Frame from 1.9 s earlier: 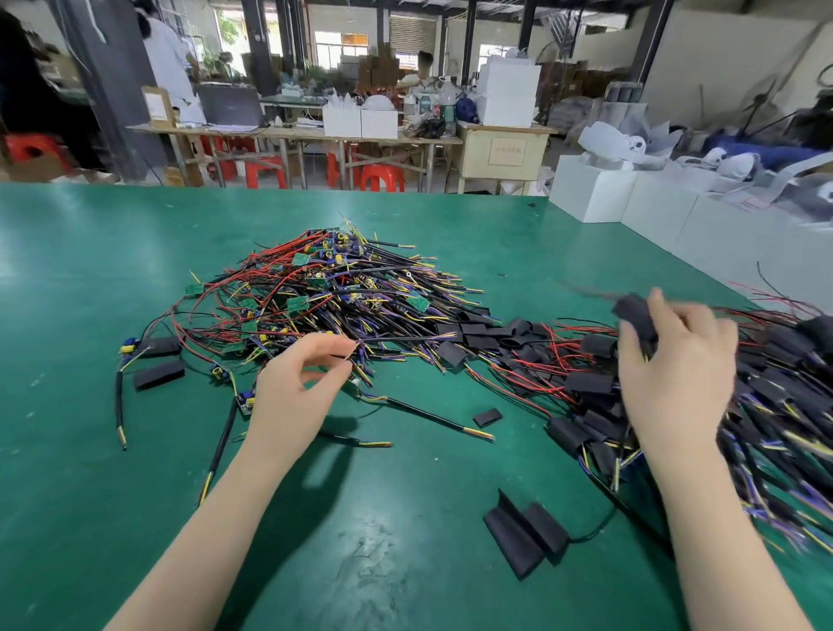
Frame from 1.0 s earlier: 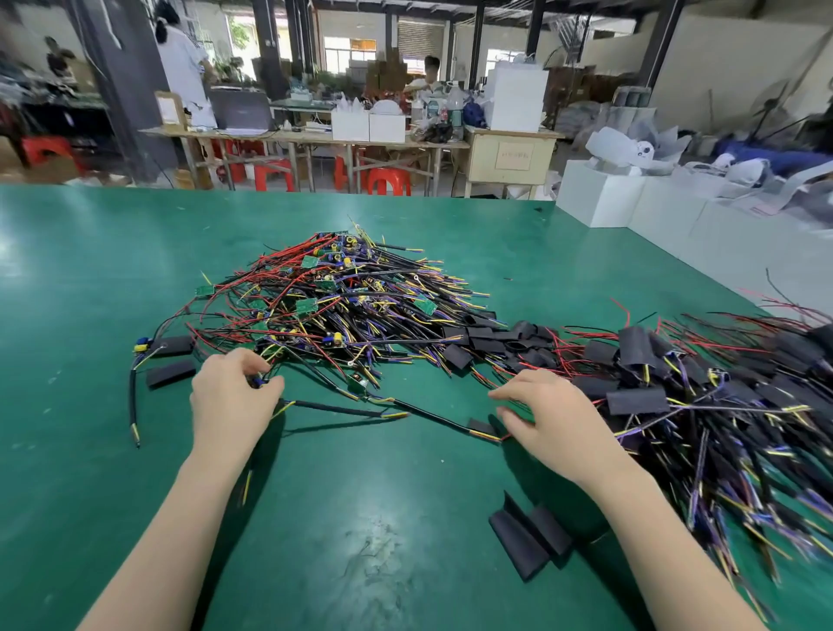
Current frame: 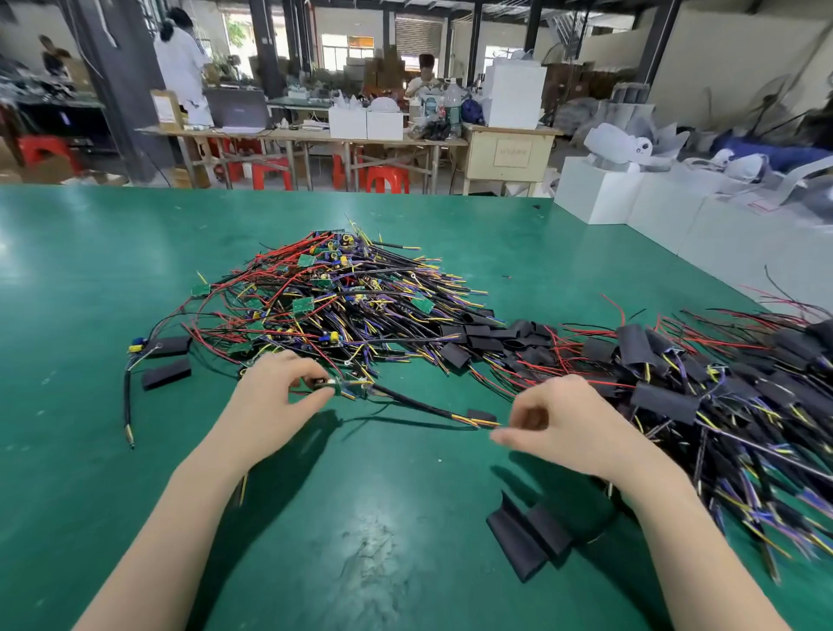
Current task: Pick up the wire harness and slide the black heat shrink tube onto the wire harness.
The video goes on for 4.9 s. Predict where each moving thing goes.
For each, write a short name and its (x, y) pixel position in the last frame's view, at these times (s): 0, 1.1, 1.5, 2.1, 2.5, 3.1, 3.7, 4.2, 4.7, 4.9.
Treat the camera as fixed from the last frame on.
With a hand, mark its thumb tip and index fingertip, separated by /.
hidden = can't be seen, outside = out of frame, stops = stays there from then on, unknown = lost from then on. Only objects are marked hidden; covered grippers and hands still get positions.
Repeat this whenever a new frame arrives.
wire harness with circuit board: (333, 384) (345, 393) (348, 377) (336, 373) (334, 371) (340, 377) (401, 426) (403, 440) (411, 434) (416, 430)
black heat shrink tube: (548, 530) (519, 431) (510, 414) (501, 411) (483, 400) (482, 401) (451, 426) (452, 425) (440, 435) (444, 433)
left hand: (331, 388)/(332, 383) (352, 374)/(355, 407) (361, 358)/(339, 402) (341, 367)/(357, 378) (342, 365)/(353, 373) (347, 374)/(365, 393) (426, 431)/(432, 399) (408, 450)/(412, 440) (417, 449)/(417, 424) (418, 444)/(423, 423)
right hand: (490, 435)/(520, 440) (508, 444)/(515, 428) (504, 427)/(506, 410) (499, 429)/(493, 411) (485, 425)/(482, 399) (486, 418)/(478, 397) (453, 445)/(442, 421) (454, 439)/(442, 418) (440, 450)/(425, 423) (444, 448)/(429, 420)

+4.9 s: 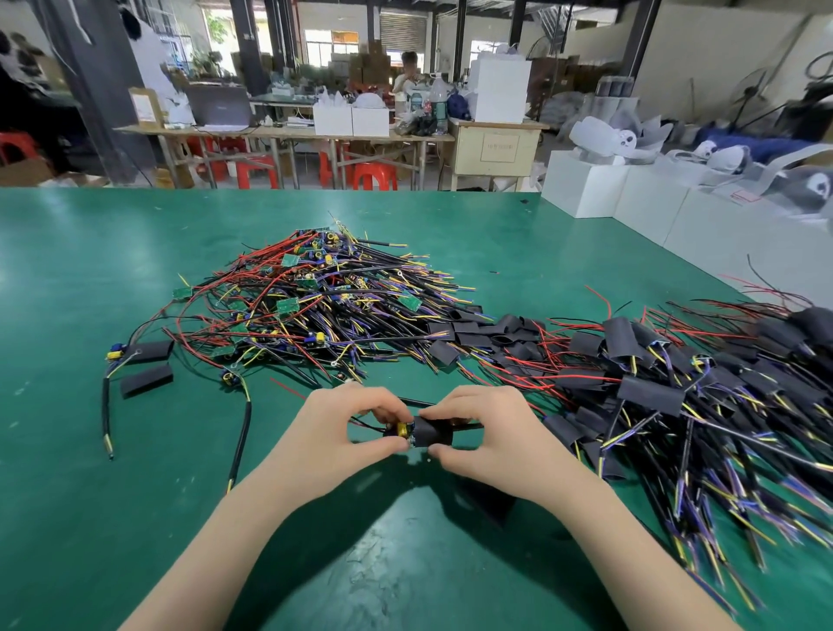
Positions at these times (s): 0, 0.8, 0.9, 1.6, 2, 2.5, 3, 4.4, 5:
wire harness with circuit board: (402, 431) (404, 431) (404, 431) (402, 432) (403, 423) (400, 414) (406, 414) (416, 436) (423, 412)
black heat shrink tube: (432, 432) (431, 434) (430, 434) (428, 432) (428, 423) (421, 412) (421, 410) (421, 429) (430, 408)
left hand: (406, 445)/(410, 424) (403, 437)/(396, 427) (403, 439)/(396, 427) (395, 449)/(412, 412) (403, 440)/(402, 413) (395, 430)/(393, 409) (391, 431)/(396, 394) (406, 454)/(410, 433) (403, 418)/(399, 413)
right hand: (432, 448)/(416, 420) (429, 449)/(414, 421) (430, 449)/(415, 421) (430, 447)/(410, 420) (431, 438)/(416, 413) (419, 430)/(418, 404) (435, 401)/(438, 419) (430, 414)/(417, 426) (446, 396)/(439, 386)

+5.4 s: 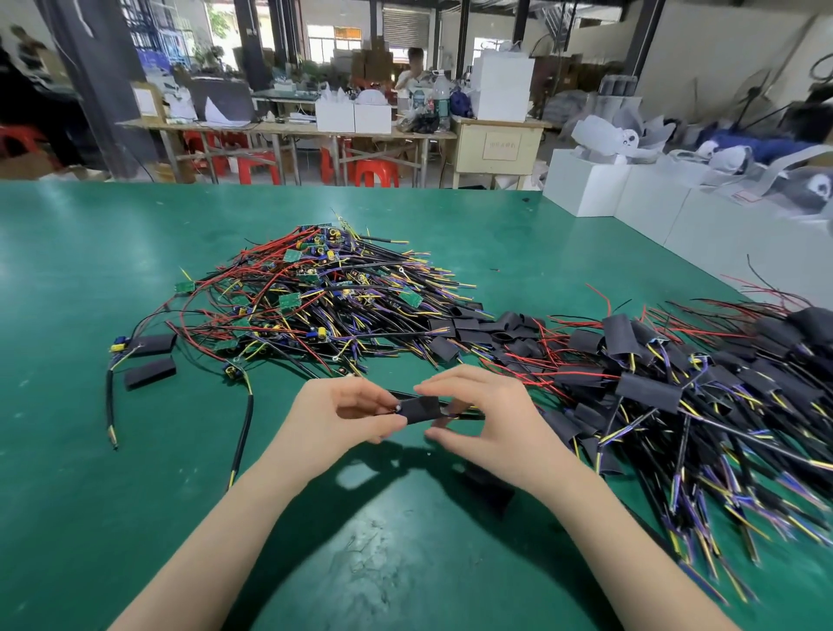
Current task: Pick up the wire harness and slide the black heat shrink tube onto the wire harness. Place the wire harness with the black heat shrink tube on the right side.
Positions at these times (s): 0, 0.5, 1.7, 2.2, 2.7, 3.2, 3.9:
wire harness with circuit board: (418, 410) (417, 417) (413, 394) (416, 395) (497, 310) hidden hidden
black heat shrink tube: (420, 410) (430, 417) (421, 395) (420, 395) (497, 310) hidden hidden
left hand: (398, 425)/(394, 411) (406, 431)/(405, 414) (394, 409)/(392, 391) (389, 401)/(395, 388) (365, 378)/(371, 354) (312, 383)/(324, 350) (350, 396)/(341, 384)
right hand: (431, 432)/(415, 394) (425, 432)/(418, 413) (436, 398)/(439, 387) (433, 395)/(439, 369) (520, 320)/(519, 288) (568, 324)/(573, 297) (460, 481)/(476, 448)

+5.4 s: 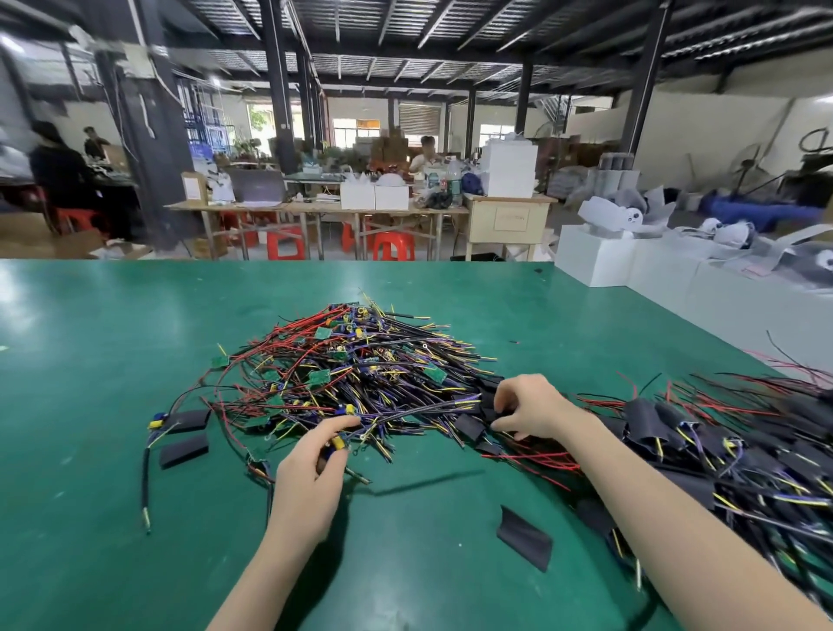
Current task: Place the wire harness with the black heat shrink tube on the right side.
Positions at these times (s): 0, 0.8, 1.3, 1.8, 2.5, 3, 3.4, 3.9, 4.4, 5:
wire harness with circuit board: (338, 440) (332, 456) (352, 472) (355, 489) (388, 500) (401, 501) (407, 501) (410, 506) (407, 494) (415, 493)
black heat shrink tube: (495, 406) (491, 397) (516, 436) (502, 455) (464, 488) (455, 503) (451, 505) (450, 506) (443, 493) (446, 499)
left hand: (341, 448)/(364, 423) (361, 441)/(374, 447) (366, 462)/(379, 470) (376, 479)/(385, 486) (412, 493)/(420, 500) (412, 500)/(419, 468) (415, 508)/(415, 475) (411, 514)/(412, 497) (405, 499)/(402, 487) (403, 496)/(410, 473)
right hand: (497, 425)/(501, 413) (486, 406)/(497, 397) (508, 444)/(516, 427) (502, 471)/(505, 446) (458, 504)/(464, 476) (448, 518)/(452, 489) (442, 518)/(447, 490) (443, 518)/(444, 493) (433, 510)/(430, 466) (439, 515)/(431, 486)

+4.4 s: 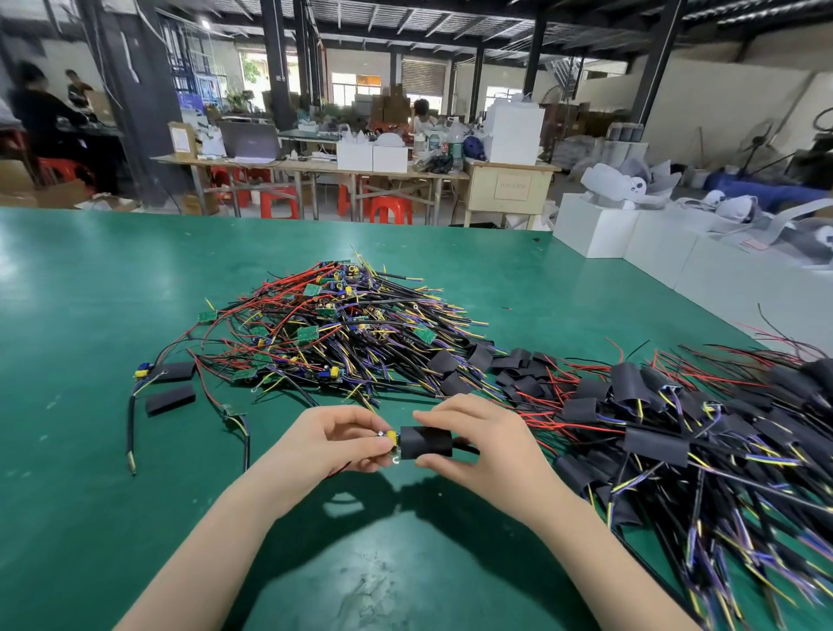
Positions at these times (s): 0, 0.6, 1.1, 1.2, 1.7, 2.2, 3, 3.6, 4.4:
wire harness with circuit board: (389, 441) (397, 440) (405, 446) (407, 447) (414, 455) (531, 422) (557, 443) hidden hidden
black heat shrink tube: (426, 442) (429, 449) (429, 450) (428, 450) (427, 457) (534, 424) (558, 440) (558, 440) hidden
wire harness with circuit board: (234, 422) (234, 422) (234, 422) (234, 422) (234, 422) (234, 422) (250, 429) (261, 434) (351, 428)
flattened black heat shrink tube: (504, 490) (504, 490) (504, 490) (504, 490) (504, 490) (504, 490) (504, 482) (505, 475) (497, 456)
left hand: (389, 449)/(387, 439) (387, 446)/(395, 425) (399, 460)/(395, 412) (399, 460)/(395, 414) (396, 463)/(390, 444) (382, 421)/(387, 407) (298, 417)/(278, 387) (255, 418)/(276, 411) (379, 424)/(371, 431)
right hand: (416, 460)/(415, 419) (422, 465)/(415, 437) (422, 465)/(415, 438) (418, 466)/(411, 438) (418, 472)/(411, 453) (519, 425)/(526, 416) (429, 493)/(440, 454) (475, 478)/(488, 460) (487, 459)/(481, 435)

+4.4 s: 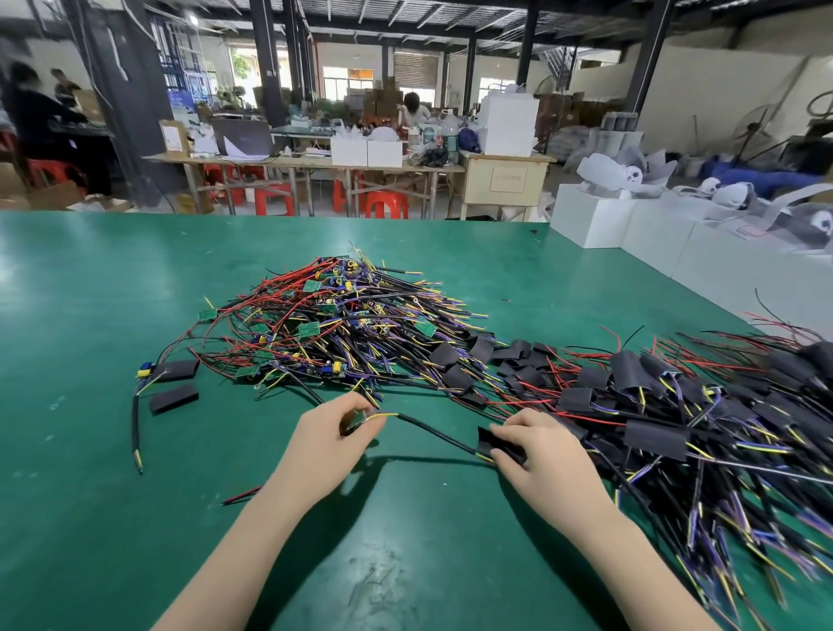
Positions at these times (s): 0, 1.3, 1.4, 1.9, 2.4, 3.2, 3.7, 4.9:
wire harness with circuit board: (357, 420) (314, 386) (323, 387) (354, 408) (395, 444) (403, 441) (408, 431) (563, 422)
black heat shrink tube: hidden (473, 378) (478, 386) (454, 408) (445, 424) (434, 441) (422, 431) (563, 419)
left hand: (383, 416)/(376, 423) (339, 377)/(348, 399) (344, 378)/(353, 400) (379, 404)/(381, 423) (387, 461)/(387, 452) (389, 447)/(399, 432) (386, 428)/(399, 433) (396, 427)/(403, 403)
right hand: (491, 448)/(484, 425) (477, 391)/(471, 380) (476, 400)/(472, 386) (458, 419)/(445, 403) (446, 433)/(436, 418) (430, 453)/(418, 429) (418, 444)/(404, 417) (550, 453)/(557, 441)

